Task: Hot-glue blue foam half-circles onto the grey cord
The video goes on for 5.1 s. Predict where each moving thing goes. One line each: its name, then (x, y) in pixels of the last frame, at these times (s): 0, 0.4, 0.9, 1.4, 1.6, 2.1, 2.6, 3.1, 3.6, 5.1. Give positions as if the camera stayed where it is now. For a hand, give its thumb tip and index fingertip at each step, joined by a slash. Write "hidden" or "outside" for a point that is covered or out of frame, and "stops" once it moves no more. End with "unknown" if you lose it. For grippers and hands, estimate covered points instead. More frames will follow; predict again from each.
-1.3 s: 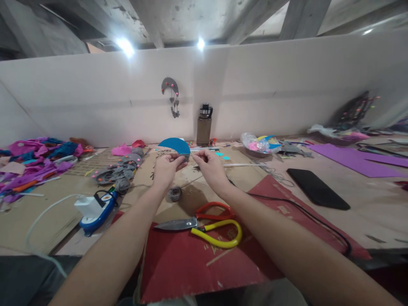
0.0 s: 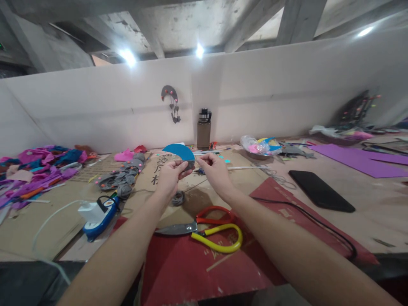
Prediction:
blue foam crescent: (180, 151) (180, 151) (181, 151) (183, 151) (185, 152) (202, 151) (198, 154) (199, 155) (195, 155) (187, 154)
blue hot glue gun: (201, 172) (201, 172) (201, 172) (201, 172) (201, 172) (201, 172) (201, 172) (201, 172) (201, 172) (221, 137)
left hand: (189, 162)/(188, 162) (188, 162)/(187, 162) (189, 162)/(188, 162) (190, 162)/(189, 162) (191, 162)/(189, 164) (195, 164)/(195, 162) (187, 162)/(185, 164) (187, 159)/(184, 161) (182, 159)/(180, 161) (174, 158)/(173, 160)
right hand: (199, 159)/(199, 162) (198, 160)/(200, 163) (198, 159)/(200, 163) (196, 161)/(201, 163) (196, 161)/(200, 165) (196, 161)/(197, 164) (194, 166)/(192, 167) (194, 165)/(192, 167) (192, 169)/(190, 171) (219, 150)/(219, 145)

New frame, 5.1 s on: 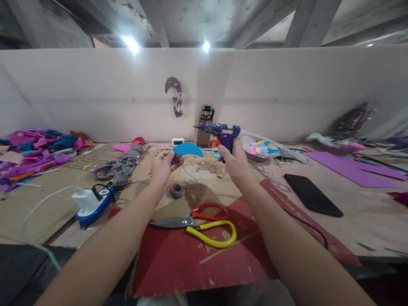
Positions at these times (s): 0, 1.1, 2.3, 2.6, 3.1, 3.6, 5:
blue foam crescent: (187, 149) (184, 148) (180, 145) (179, 144) (178, 143) (176, 141) (201, 147)
blue hot glue gun: (223, 134) (201, 152) (201, 153) (201, 153) (202, 153) hidden hidden
left hand: (174, 151)/(173, 154) (175, 150)/(176, 153) (171, 148)/(170, 151) (169, 148)/(169, 151) (168, 147)/(166, 150) (163, 145)/(163, 148) (187, 152)/(185, 154)
right hand: (220, 147)/(221, 142) (200, 162)/(200, 153) stops

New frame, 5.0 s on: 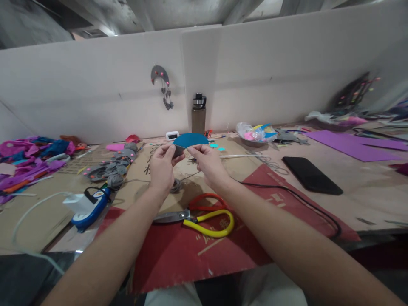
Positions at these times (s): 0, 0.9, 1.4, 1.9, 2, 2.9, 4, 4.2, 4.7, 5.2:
blue foam crescent: (191, 139) (193, 140) (190, 139) (179, 141) (173, 140) (177, 145) (178, 143) (176, 142) stops
left hand: (176, 145)/(175, 148) (176, 147)/(177, 149) (188, 151)/(183, 150) (188, 154)/(184, 152) unknown
right hand: (189, 147)/(189, 151) (188, 150)/(188, 152) (189, 149)/(190, 154) (187, 154)/(184, 154) (188, 154)/(186, 153) (194, 150)/(192, 150) (193, 152)/(194, 153) (193, 153)/(194, 145) stops

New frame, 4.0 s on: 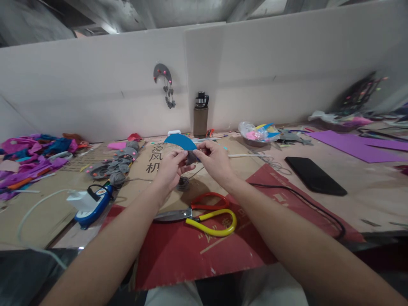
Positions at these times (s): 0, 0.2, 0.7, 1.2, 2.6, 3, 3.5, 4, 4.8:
blue foam crescent: (181, 141) (179, 140) (178, 138) (179, 139) (191, 140) (198, 141) stops
right hand: (196, 151)/(196, 152) (195, 152)/(197, 143) (198, 148)/(199, 144) (197, 147)/(199, 144) (193, 152)/(192, 153) (192, 154)/(189, 155) (192, 153)/(191, 154) (196, 148)/(196, 153) (195, 148)/(195, 152)

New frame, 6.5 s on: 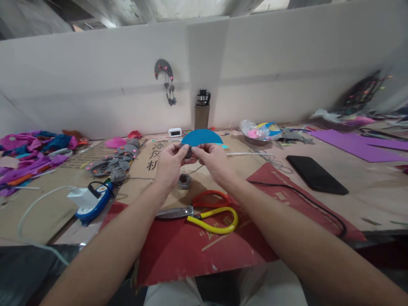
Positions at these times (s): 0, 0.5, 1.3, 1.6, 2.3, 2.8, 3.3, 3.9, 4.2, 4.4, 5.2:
blue foam crescent: (202, 137) (204, 135) (201, 139) (186, 138) (178, 138) (176, 136) (156, 134) (158, 134) (157, 134) (157, 134) (161, 134)
left hand: (190, 144)/(189, 147) (187, 145)/(188, 145) (196, 153)/(196, 148) (195, 152)/(193, 148) (190, 149)/(183, 148) (186, 146)/(180, 149) (167, 141)/(160, 145) (169, 142)/(162, 145) stops
right hand: (192, 147)/(194, 152) (195, 146)/(199, 151) (197, 146)/(197, 149) (196, 147)/(191, 148) (195, 149)/(196, 151) (198, 145)/(199, 149) (214, 132)/(213, 141) (198, 141)/(202, 148) (177, 174)/(175, 174) (181, 164)/(184, 159) (188, 150)/(192, 158)

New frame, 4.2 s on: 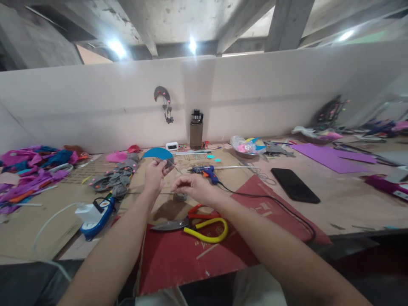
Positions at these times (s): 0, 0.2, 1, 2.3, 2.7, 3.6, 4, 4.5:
blue hot glue gun: (207, 172) (207, 172) (207, 172) (207, 172) (204, 168) (198, 150) (192, 155) (190, 157)
right hand: (176, 190)/(174, 190) (180, 181)/(182, 175) (185, 169)/(189, 175) (201, 164)/(201, 167) (206, 178)/(207, 177) (196, 165)/(196, 160) (194, 170)/(193, 160) (193, 171)/(192, 162)

